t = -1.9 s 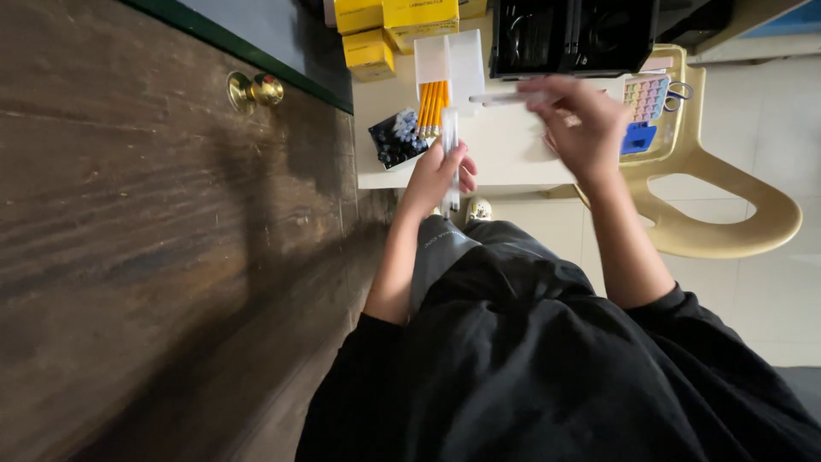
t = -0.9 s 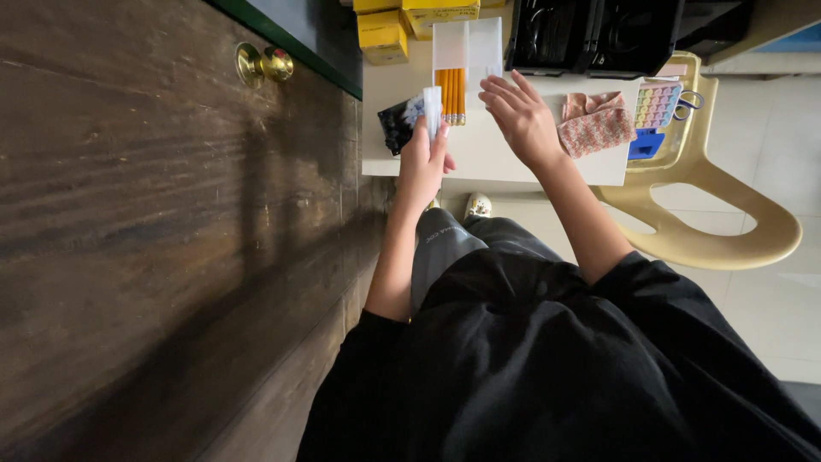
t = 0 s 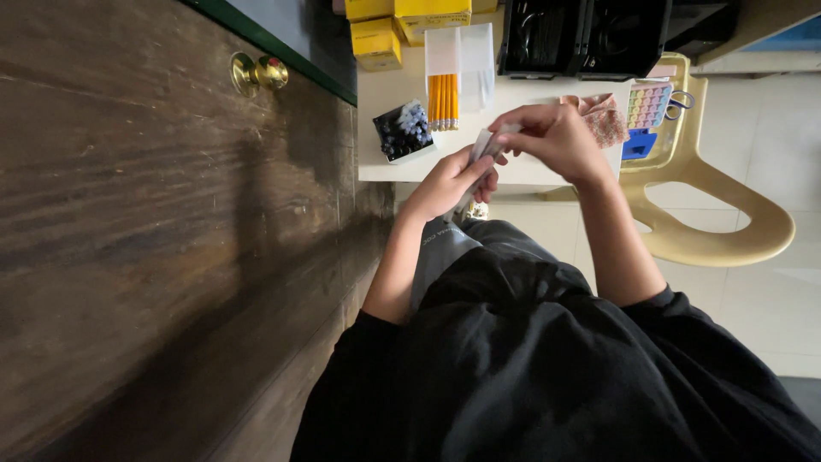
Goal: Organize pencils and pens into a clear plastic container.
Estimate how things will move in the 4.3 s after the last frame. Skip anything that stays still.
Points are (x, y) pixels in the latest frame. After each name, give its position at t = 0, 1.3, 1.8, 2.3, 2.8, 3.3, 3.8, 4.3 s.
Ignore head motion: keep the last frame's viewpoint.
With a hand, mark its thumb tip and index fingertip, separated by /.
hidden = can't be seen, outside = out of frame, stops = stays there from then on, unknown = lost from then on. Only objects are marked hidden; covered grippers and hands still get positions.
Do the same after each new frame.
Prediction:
bunch of white translucent pens: (477, 169) (448, 168) (472, 167) (379, 133) (376, 127) (381, 125) (398, 120) (404, 95)
left hand: (488, 157)/(500, 166) (468, 149)/(480, 156) (486, 166)/(491, 164) (393, 128)/(401, 126) (383, 110)/(391, 110) (389, 112)/(394, 112) (413, 125)/(405, 107) (409, 91)/(418, 96)
right hand: (501, 138)/(496, 123) (471, 114)/(470, 90) (482, 161)/(480, 146) (420, 121)/(418, 109) (420, 117)/(425, 110) (421, 126)/(419, 121) (410, 107)/(407, 104) (424, 76)/(429, 32)

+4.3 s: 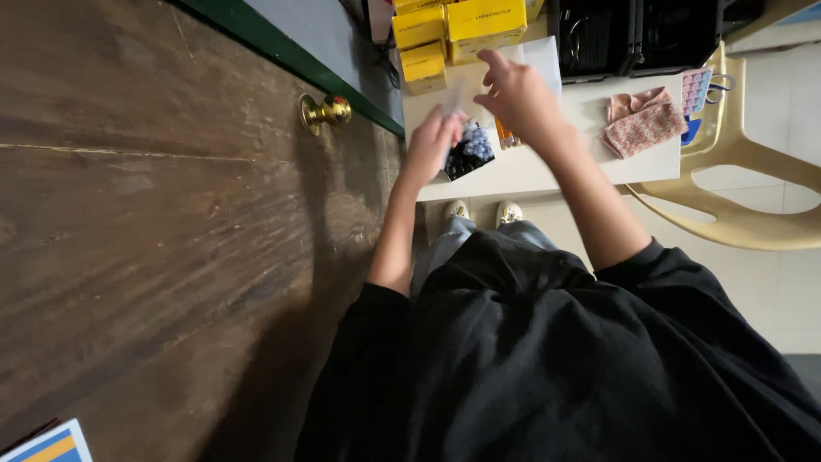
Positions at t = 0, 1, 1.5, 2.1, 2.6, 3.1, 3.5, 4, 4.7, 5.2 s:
bunch of white translucent pens: (450, 115) (418, 134) (444, 131) (508, 126) (466, 109) (472, 111) (508, 108) (552, 105) (529, 115) (530, 121)
white translucent pen: hidden hidden hidden (523, 118) (569, 107) (526, 109) (535, 104) hidden hidden hidden
left hand: (456, 112)/(463, 116) (423, 127)/(431, 124) (444, 115)/(455, 110) (509, 123)/(520, 121) (473, 94)/(485, 92) (480, 100)/(492, 98) (511, 118)/(522, 120) (528, 120)/(534, 88) (517, 138)/(520, 112) (534, 138)/(530, 113)
right hand: (476, 99)/(480, 58) (454, 130)/(454, 123) (455, 97)/(459, 86) (535, 99)/(534, 83) (575, 116)/(581, 105) (540, 135)/(522, 119) (553, 112)/(551, 87) (581, 111)/(591, 98) (528, 141)/(525, 121) (538, 135)/(540, 118)

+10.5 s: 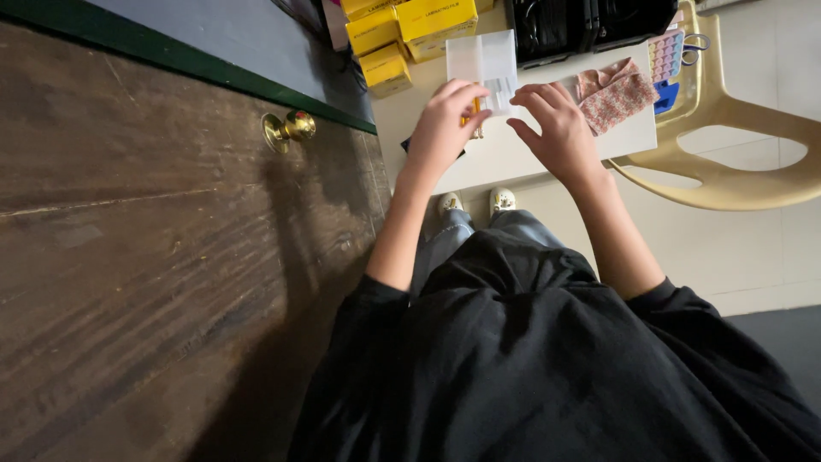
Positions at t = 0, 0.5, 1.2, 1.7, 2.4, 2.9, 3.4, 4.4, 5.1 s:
bundle of white translucent pens: hidden hidden (446, 138) (442, 143) (424, 129) (462, 109) (478, 134) (470, 119) (465, 149)
left hand: (488, 115)/(486, 93) (432, 138)/(432, 118) (445, 137)/(451, 128) (444, 144)/(445, 134) (431, 132)/(424, 107) (464, 109)/(466, 84) (470, 112)/(484, 92) (457, 117)/(462, 106) (461, 148)/(472, 165)
right hand: (511, 126)/(516, 103) (446, 191)/(439, 172) (466, 169)/(451, 143) (467, 170)/(452, 145) (431, 150)/(430, 123) (460, 125)/(456, 117) (489, 109)/(469, 145) (473, 135)/(488, 119) (483, 153)/(474, 143)

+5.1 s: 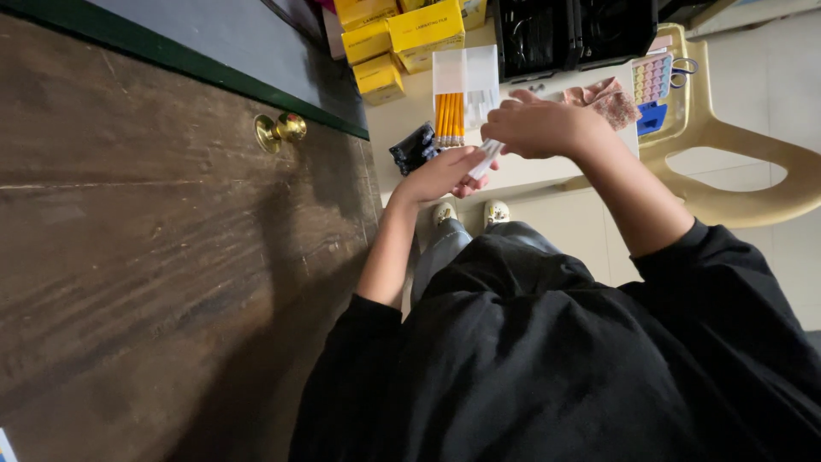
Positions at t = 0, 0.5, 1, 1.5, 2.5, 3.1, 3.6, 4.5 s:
bundle of white translucent pens: (488, 154) (488, 124) (485, 126) (488, 122) (485, 112) (493, 109) (497, 107) (494, 115)
left hand: (484, 153)/(494, 170) (480, 152)/(489, 164) (483, 146)/(500, 157) (482, 126)/(506, 133) (488, 138)/(479, 113) (488, 123)/(488, 109) (498, 123)/(498, 104) (436, 171)/(435, 146)
right hand: (505, 159)/(496, 149) (488, 139)/(459, 117) (491, 137)/(461, 114) (508, 131)/(483, 104) (495, 129)/(491, 109) (502, 123)/(497, 106) (505, 121)/(508, 95) (456, 190)/(445, 160)

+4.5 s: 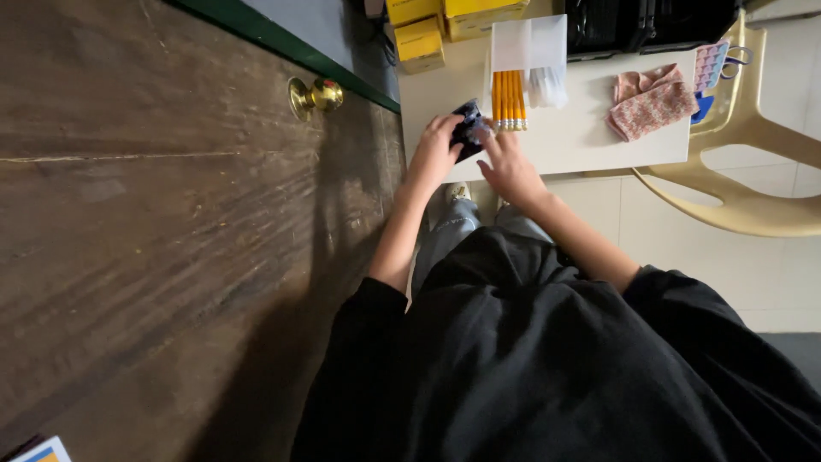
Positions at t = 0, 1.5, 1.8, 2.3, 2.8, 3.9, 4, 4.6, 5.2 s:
bunch of dark blue pens: (473, 128) (469, 133) (471, 136) (476, 137) (509, 128) (538, 164) (532, 164) (502, 154) (520, 139)
few dark blue pens: hidden hidden hidden hidden hidden (556, 163) (557, 160) (564, 121) (535, 122)
left hand: (461, 145)/(463, 118) (462, 150)/(470, 119) (473, 154)/(481, 118) (482, 141)/(487, 130) (510, 148)/(514, 132) (553, 158)/(562, 159) (545, 156)/(556, 157) (500, 125)/(518, 128) (518, 102)/(538, 97)
right hand: (481, 166)/(473, 133) (475, 149)/(473, 143) (480, 161)/(472, 147) (486, 148)/(478, 132) (526, 134)/(532, 97) (584, 136)/(579, 126) (588, 132)/(584, 124) (580, 143)/(583, 134) (561, 172)/(547, 153)

